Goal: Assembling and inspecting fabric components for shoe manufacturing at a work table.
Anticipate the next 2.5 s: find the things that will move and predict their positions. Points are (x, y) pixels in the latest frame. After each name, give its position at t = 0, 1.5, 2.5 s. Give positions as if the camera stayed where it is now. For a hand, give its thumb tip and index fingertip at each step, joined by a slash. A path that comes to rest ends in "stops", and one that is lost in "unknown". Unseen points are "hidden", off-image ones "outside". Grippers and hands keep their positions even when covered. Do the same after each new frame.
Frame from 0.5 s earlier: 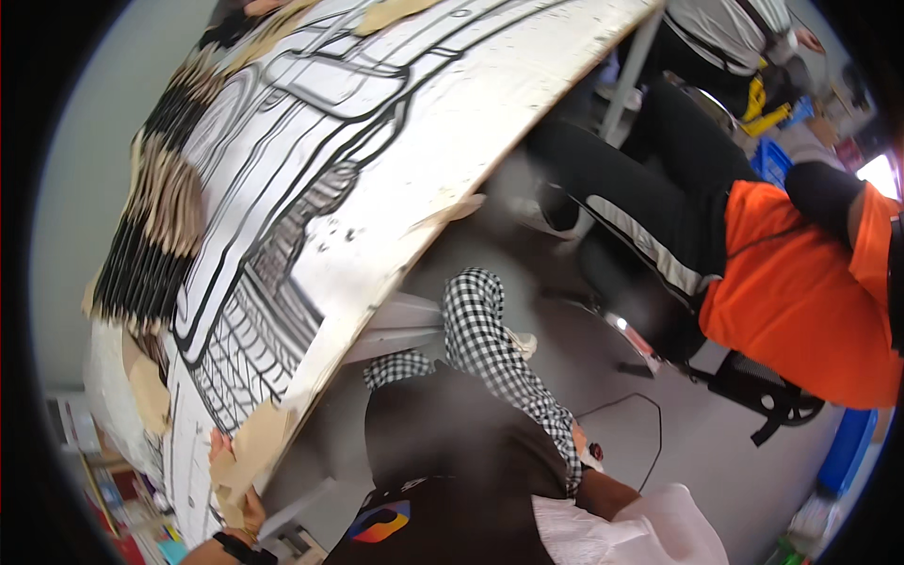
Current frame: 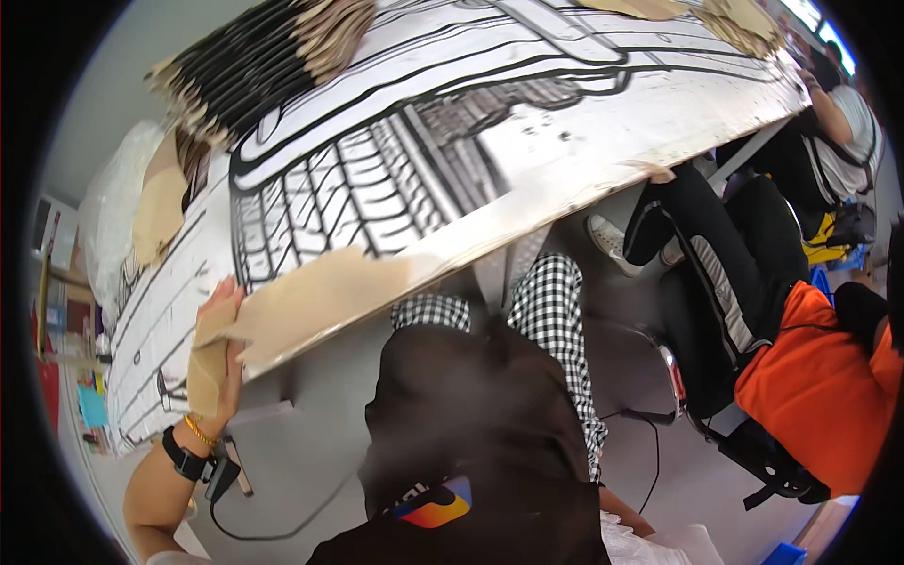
beige fabric shoe upper: (297, 308) (251, 178) (216, 149)
left hand: (242, 337)/(241, 289) (226, 219)/(221, 254) (201, 171)/(220, 165)
right hand: (558, 420)/(557, 411) (551, 337)/(550, 330) (270, 170)/(285, 181)

